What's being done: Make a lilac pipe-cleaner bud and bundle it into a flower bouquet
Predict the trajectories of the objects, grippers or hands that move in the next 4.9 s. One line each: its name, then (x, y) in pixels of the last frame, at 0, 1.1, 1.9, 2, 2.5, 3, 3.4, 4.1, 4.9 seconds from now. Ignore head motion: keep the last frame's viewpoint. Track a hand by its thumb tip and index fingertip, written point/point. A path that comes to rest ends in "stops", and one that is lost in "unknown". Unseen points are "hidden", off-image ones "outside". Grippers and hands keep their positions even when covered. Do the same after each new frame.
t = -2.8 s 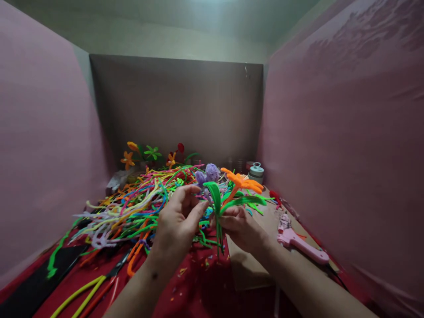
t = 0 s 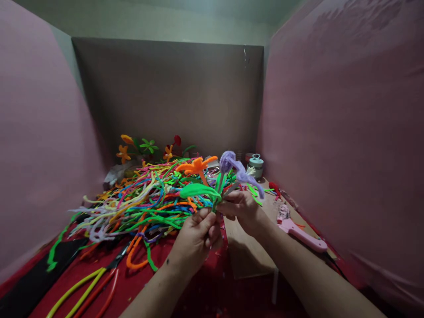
orange and lilac pipe-cleaner bouquet: (218, 185) (226, 198) (224, 188) (218, 184) (213, 184) (218, 186) (218, 185) (225, 188) (220, 185)
left hand: (219, 214)/(212, 225) (214, 236)/(217, 249) (215, 212)/(216, 223) (215, 215)/(219, 224) (217, 212)/(215, 229) (215, 218)/(219, 231) (219, 215)/(220, 226) (215, 214)/(219, 227) (215, 217)/(219, 227)

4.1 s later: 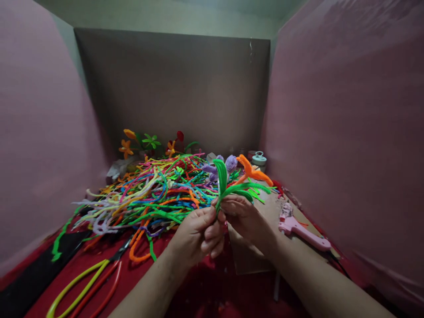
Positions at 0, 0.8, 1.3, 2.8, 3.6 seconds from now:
orange and lilac pipe-cleaner bouquet: (229, 184) (224, 181) (223, 181) (244, 190) (230, 188)
left hand: (218, 209)/(222, 222) (218, 212)/(223, 222) (219, 210)/(224, 221) (230, 220)/(233, 225) (226, 211)/(224, 223)
right hand: (221, 205)/(223, 213) (222, 208)/(219, 217) (221, 206)/(219, 205) (234, 213)/(228, 213) (229, 219)/(222, 214)

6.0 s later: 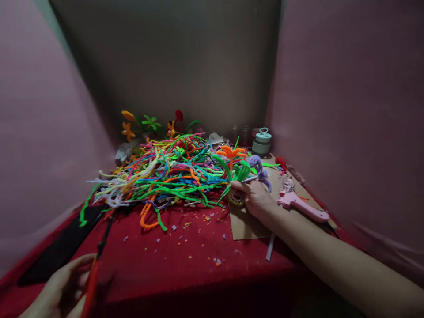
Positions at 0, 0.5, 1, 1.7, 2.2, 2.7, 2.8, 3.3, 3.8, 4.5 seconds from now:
orange and lilac pipe-cleaner bouquet: (238, 170) (240, 169) (241, 167) (241, 166) (243, 166) (242, 165) (241, 166) (229, 163) (213, 157) (219, 157)
scissors with yellow and red handles: hidden (216, 229) (221, 216) (225, 215) (207, 226) (153, 224) (148, 226) stops
right hand: (232, 184)/(236, 180) (233, 181)/(236, 178) (235, 181)/(236, 176) (236, 179)/(237, 176) (236, 177)/(239, 177) (238, 176)/(241, 180) (237, 177)/(239, 180) (226, 182)/(226, 179) (213, 194)/(212, 198) (215, 187)/(217, 195)

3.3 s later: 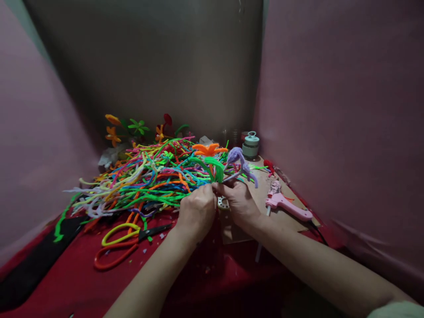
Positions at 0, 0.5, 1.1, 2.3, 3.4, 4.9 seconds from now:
orange and lilac pipe-cleaner bouquet: (217, 168) (200, 163) (207, 162) (200, 169) (201, 167) (206, 170)
left hand: (212, 193)/(213, 197) (203, 184)/(208, 185) (214, 186)/(217, 182) (188, 182)/(186, 168) (217, 189)/(214, 188) (211, 189)/(205, 198)
right hand: (214, 187)/(214, 184) (200, 200)/(199, 204) (203, 193)/(205, 200) (208, 191)/(208, 198) (209, 195)/(217, 189) (215, 191)/(216, 186)

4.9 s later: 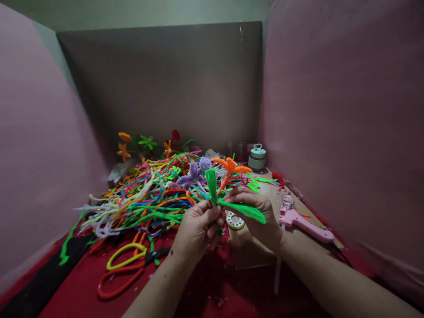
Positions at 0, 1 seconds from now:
orange and lilac pipe-cleaner bouquet: (217, 186) (207, 189)
right hand: (227, 209)/(228, 204) (220, 217)/(216, 207)

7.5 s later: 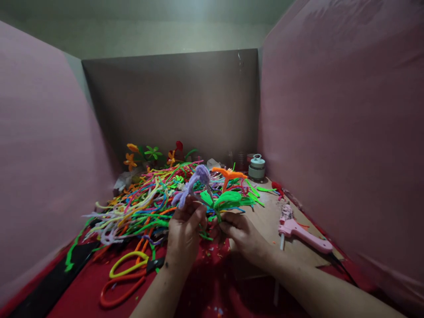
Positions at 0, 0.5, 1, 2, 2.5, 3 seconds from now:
orange and lilac pipe-cleaner bouquet: (213, 194) (214, 198) (217, 198) (220, 197) (223, 195) (220, 192)
left hand: (204, 207)/(200, 205) (218, 213)/(211, 214) (218, 213)/(218, 218) (216, 209)/(216, 213) unknown
right hand: (216, 224)/(214, 231) (220, 220)/(220, 231) (225, 219)/(226, 233) (224, 218)/(226, 230) (230, 214)/(227, 220) (224, 219)/(225, 229)

